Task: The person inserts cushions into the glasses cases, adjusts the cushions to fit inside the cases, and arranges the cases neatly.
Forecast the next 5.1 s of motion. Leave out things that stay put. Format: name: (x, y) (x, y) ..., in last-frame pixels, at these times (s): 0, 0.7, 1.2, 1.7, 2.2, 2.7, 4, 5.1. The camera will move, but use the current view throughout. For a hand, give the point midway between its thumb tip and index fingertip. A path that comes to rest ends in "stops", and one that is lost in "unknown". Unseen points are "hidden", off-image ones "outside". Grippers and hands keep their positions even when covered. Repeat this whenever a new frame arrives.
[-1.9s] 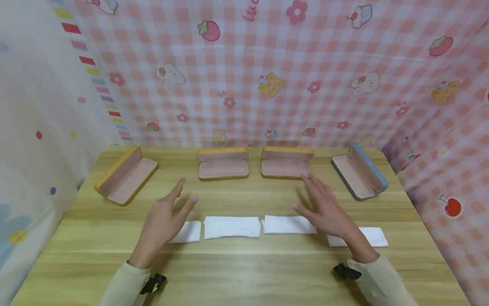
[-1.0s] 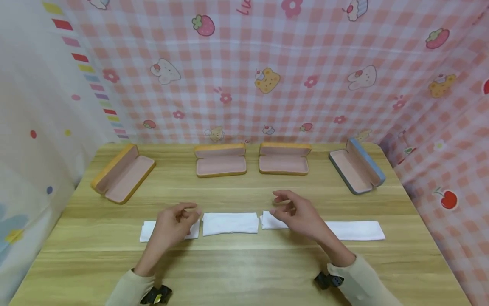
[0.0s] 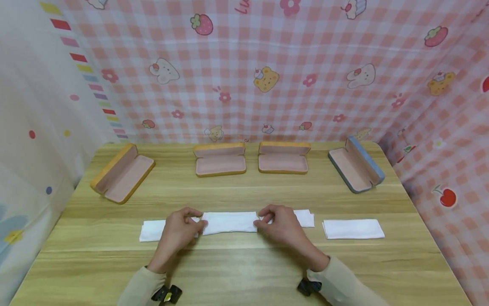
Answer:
folded white cloth: (230, 222) (230, 222) (231, 222) (231, 223) (231, 219) (231, 214) (231, 211) (228, 199)
left hand: (205, 216) (207, 218) (208, 220) (206, 221) (207, 217) (206, 211) (206, 209) (204, 197)
right hand: (255, 217) (255, 218) (255, 221) (257, 221) (258, 215) (257, 209) (255, 201) (252, 189)

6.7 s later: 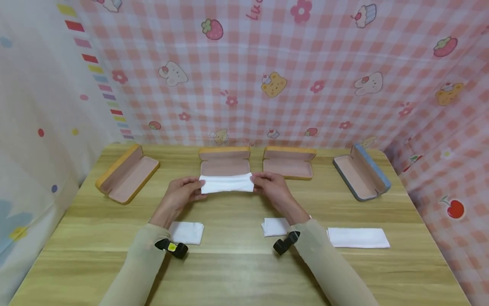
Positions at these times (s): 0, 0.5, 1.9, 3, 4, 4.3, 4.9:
folded white cloth: (226, 184) (227, 175) (224, 169) stops
left hand: (205, 180) (207, 172) (205, 166) (203, 167) (201, 154) stops
right hand: (249, 176) (249, 168) (243, 160) (246, 160) (246, 151) (246, 155) (246, 156)

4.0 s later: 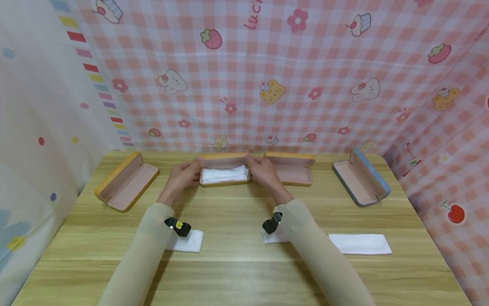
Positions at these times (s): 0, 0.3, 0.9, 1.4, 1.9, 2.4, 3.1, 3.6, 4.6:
left hand: (201, 160) (200, 160) (201, 163) (201, 165) (201, 169) (202, 175) (202, 176) (202, 171) (212, 174)
right hand: (245, 157) (246, 160) (245, 161) (246, 164) (246, 169) (246, 175) (246, 178) (244, 173) (263, 169)

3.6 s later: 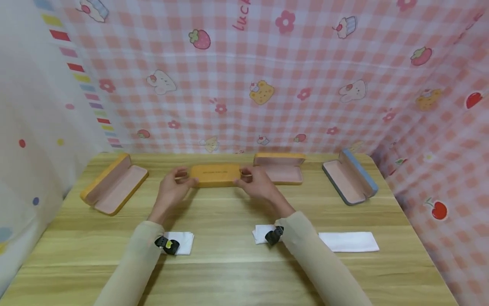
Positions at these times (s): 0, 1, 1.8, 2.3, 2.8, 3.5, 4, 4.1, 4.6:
folded white cloth: (264, 234) (264, 234) (264, 234) (264, 234) (264, 234) (286, 228) stops
left hand: (193, 172) (203, 175) (234, 194) (248, 209) (250, 223) (254, 230) stops
right hand: (235, 174) (254, 170) (284, 178) (296, 195) (301, 212) (303, 225) stops

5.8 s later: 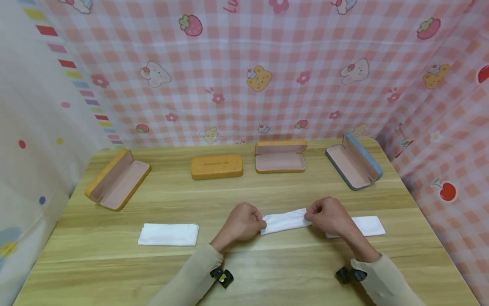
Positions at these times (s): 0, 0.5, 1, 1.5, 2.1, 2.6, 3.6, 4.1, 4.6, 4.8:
folded white cloth: (286, 221) (284, 215) (279, 212) (277, 210) (279, 206) (279, 203) (282, 184) (284, 176) (285, 169) (284, 166)
left hand: (260, 222) (258, 215) (254, 209) (252, 208) (254, 205) (254, 200) (258, 181) (261, 173) (262, 165) (262, 162)
right hand: (303, 215) (301, 209) (298, 203) (295, 202) (297, 198) (297, 194) (301, 179) (304, 170) (303, 162) (302, 161)

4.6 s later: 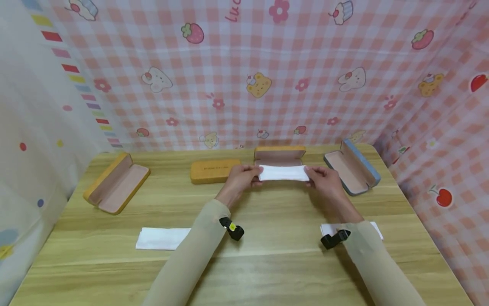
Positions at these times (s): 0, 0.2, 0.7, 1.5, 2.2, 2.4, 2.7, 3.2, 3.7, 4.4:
left hand: (261, 169) (261, 167) (261, 164) (261, 164) (257, 166) (257, 165) (257, 164) (255, 151) (256, 151) (259, 156)
right hand: (302, 167) (301, 166) (298, 161) (295, 161) (294, 162) (296, 162) (300, 160) (304, 153) (300, 151) (300, 152)

